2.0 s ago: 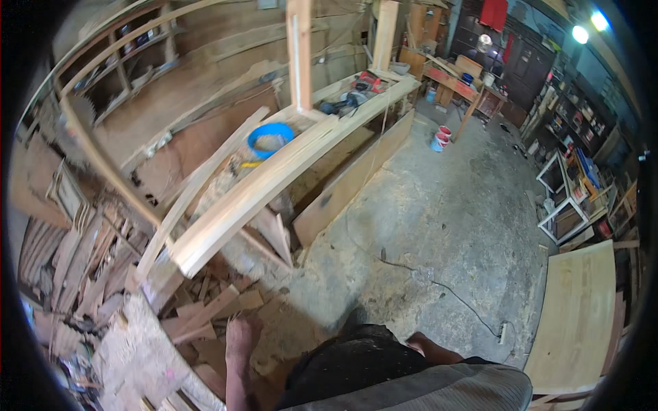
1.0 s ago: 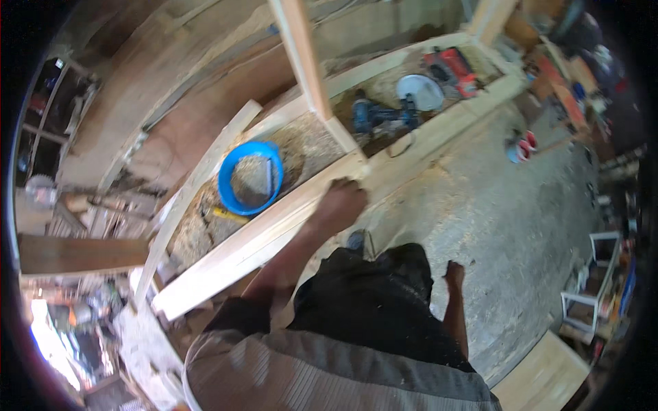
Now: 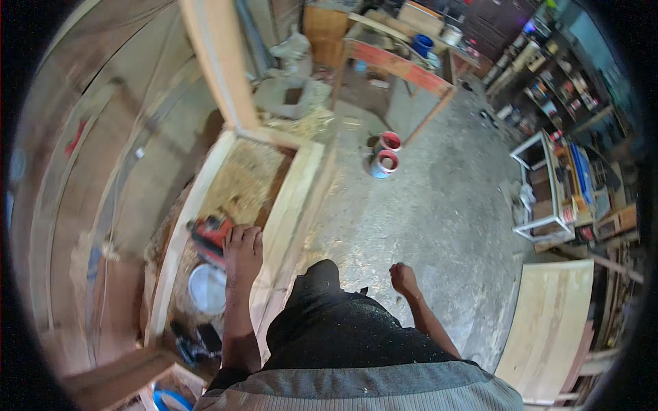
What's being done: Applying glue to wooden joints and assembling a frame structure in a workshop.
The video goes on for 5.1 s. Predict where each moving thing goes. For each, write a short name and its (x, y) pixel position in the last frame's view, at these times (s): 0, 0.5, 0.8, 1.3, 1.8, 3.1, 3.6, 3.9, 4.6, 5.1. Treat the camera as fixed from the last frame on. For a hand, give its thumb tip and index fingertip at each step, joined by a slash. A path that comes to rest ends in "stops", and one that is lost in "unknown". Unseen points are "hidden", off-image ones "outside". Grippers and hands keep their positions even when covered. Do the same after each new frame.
metal combination square: hidden hidden hidden hidden hidden (475, 43) (501, 90) (507, 132) (493, 252) (418, 328)
left hand: (259, 236)/(258, 231) (375, 147)/(375, 143) (413, 155)/(410, 153) (444, 113)/(440, 112) (451, 69)/(450, 69) (483, 55)/(479, 56) (510, 105)/(510, 107) (516, 141)/(515, 144) (492, 256)/(481, 267) (417, 328)/(418, 324)
right hand: (392, 270)/(393, 273) (417, 240)/(417, 248) (443, 235)/(445, 239) (497, 150)/(497, 151) (470, 86)/(469, 84) (479, 46)/(474, 44) (507, 95)/(502, 97) (513, 135)/(509, 139) (492, 250)/(496, 254) (421, 312)/(412, 317)

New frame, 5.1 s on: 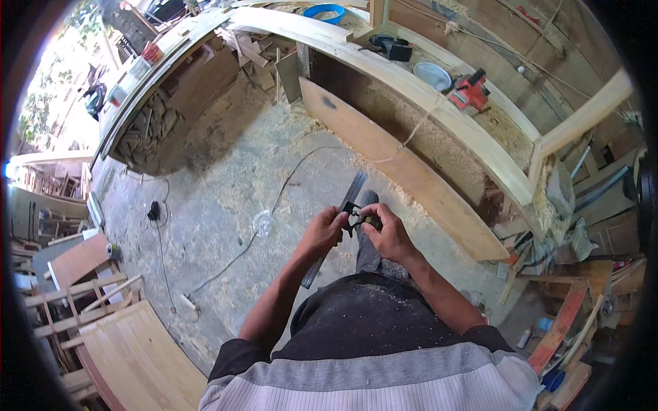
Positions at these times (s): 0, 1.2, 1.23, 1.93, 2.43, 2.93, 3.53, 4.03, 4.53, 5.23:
metal combination square: (344, 216) (326, 63) stops
left hand: (346, 214)/(345, 223) (322, 64)/(320, 72) (323, 64)/(320, 71) (326, 64)/(327, 71) (324, 61)/(325, 68) (324, 60)/(323, 68) (324, 64)/(323, 72) (325, 61)/(323, 70) (325, 61)/(325, 70) (325, 61)/(327, 66)
right hand: (365, 226)/(367, 212) (348, 46)/(351, 51) (348, 45)/(351, 51) (342, 43)/(347, 48) stops

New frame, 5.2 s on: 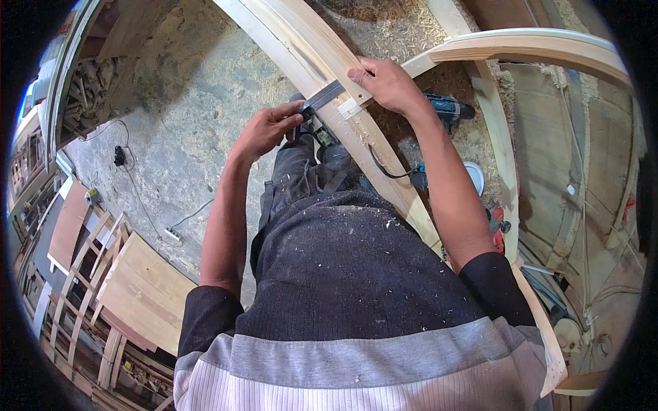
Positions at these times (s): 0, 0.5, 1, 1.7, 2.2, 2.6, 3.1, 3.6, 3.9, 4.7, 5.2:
metal combination square: (313, 107) (312, 106) (312, 106) (313, 106) (315, 103) (320, 104) (323, 103) (326, 103) (328, 102) (321, 103) (313, 102)
left hand: (301, 117)/(305, 107) (301, 117)/(302, 118) (301, 117)/(300, 121) (305, 115)/(305, 120) (306, 111)/(305, 117) (310, 112)/(310, 115) (314, 113)/(315, 114) (317, 111)/(320, 109) (319, 110)/(323, 108) (311, 111)/(312, 113) (305, 111)/(306, 116)
right hand: (347, 73)/(353, 70) (347, 72)/(355, 69) (345, 73)/(357, 63) (349, 72)/(356, 67) (352, 69)/(354, 62) (355, 68)/(351, 62) (362, 66)/(357, 61) (372, 60)/(364, 56) (376, 57)/(368, 55) (358, 63)/(358, 61) (347, 60)/(354, 55)

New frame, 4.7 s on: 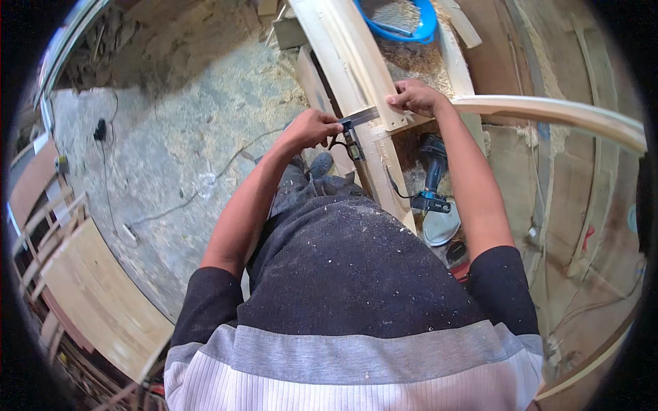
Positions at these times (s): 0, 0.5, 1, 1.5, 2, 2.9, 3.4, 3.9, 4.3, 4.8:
metal combination square: (349, 124) (342, 121) (341, 125) (339, 128) (306, 137) (299, 129) (306, 136) (386, 181) (440, 169) (444, 235)
left hand: (340, 128)/(337, 132) (335, 127)/(331, 132) (333, 128)/(329, 133) (331, 129)/(326, 139) (292, 144)/(295, 140) (281, 134)/(288, 129) (283, 139)/(295, 130) (365, 181)/(371, 174) (429, 185)/(434, 172) (424, 200)/(415, 198)
right hand: (386, 100)/(383, 99) (377, 95)/(380, 93) (343, 161)/(340, 167) (339, 156)/(336, 155) (299, 156)/(305, 149) (283, 145)/(297, 141) (291, 155)/(304, 150) (376, 199)/(376, 192) (439, 219)/(434, 202) (428, 247)/(431, 242)

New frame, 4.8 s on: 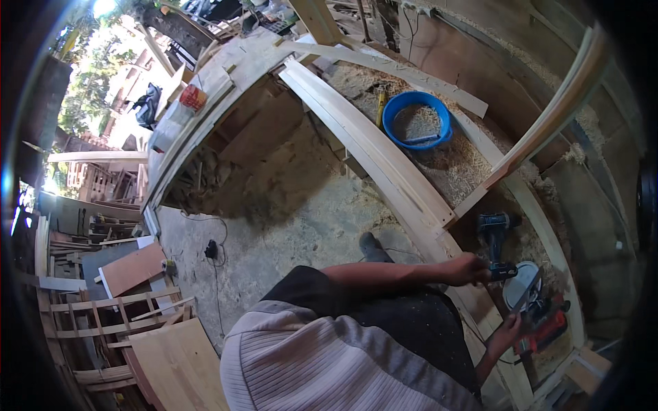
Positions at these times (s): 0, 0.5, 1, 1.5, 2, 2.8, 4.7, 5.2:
yellow-handled hammer: (381, 106) (381, 106) (381, 106) (422, 120) hidden hidden (277, 205) (252, 201)
white plastic bucket with red label: (162, 139) (162, 139) (162, 139) (162, 139) (162, 139) (160, 144) (249, 86) (247, 74)
left hand: (488, 272)/(483, 273) (335, 186)/(327, 199) (251, 182)/(255, 191) (243, 122)/(246, 129) (212, 117)/(213, 120) (162, 148)/(161, 148) (254, 85)/(257, 85) (246, 74)/(250, 72)
right hand: (513, 315)/(517, 310) (474, 189)/(477, 193) (409, 105)/(412, 105) (446, 114)/(451, 113) (305, 88)/(308, 88) (275, 103)/(276, 104) (287, 198)/(290, 202) (255, 196)/(252, 196)

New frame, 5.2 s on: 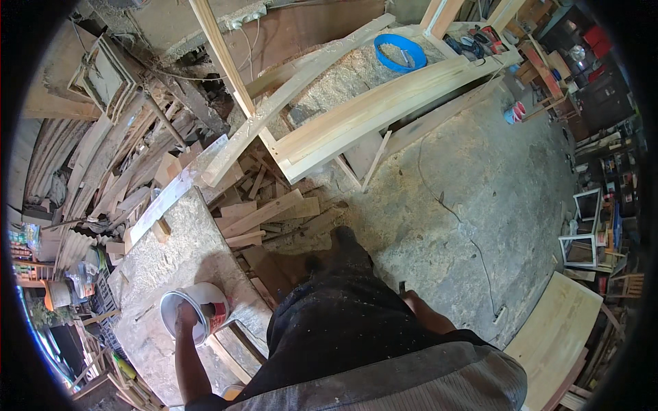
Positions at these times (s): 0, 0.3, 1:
yellow-handled hammer: (404, 293) (402, 290) (451, 249)
left hand: (192, 316)/(189, 310) (153, 312)/(153, 309) (457, 191)/(460, 200)
right hand: (395, 293)/(396, 297) (397, 292)/(397, 297) (446, 252)/(446, 260)

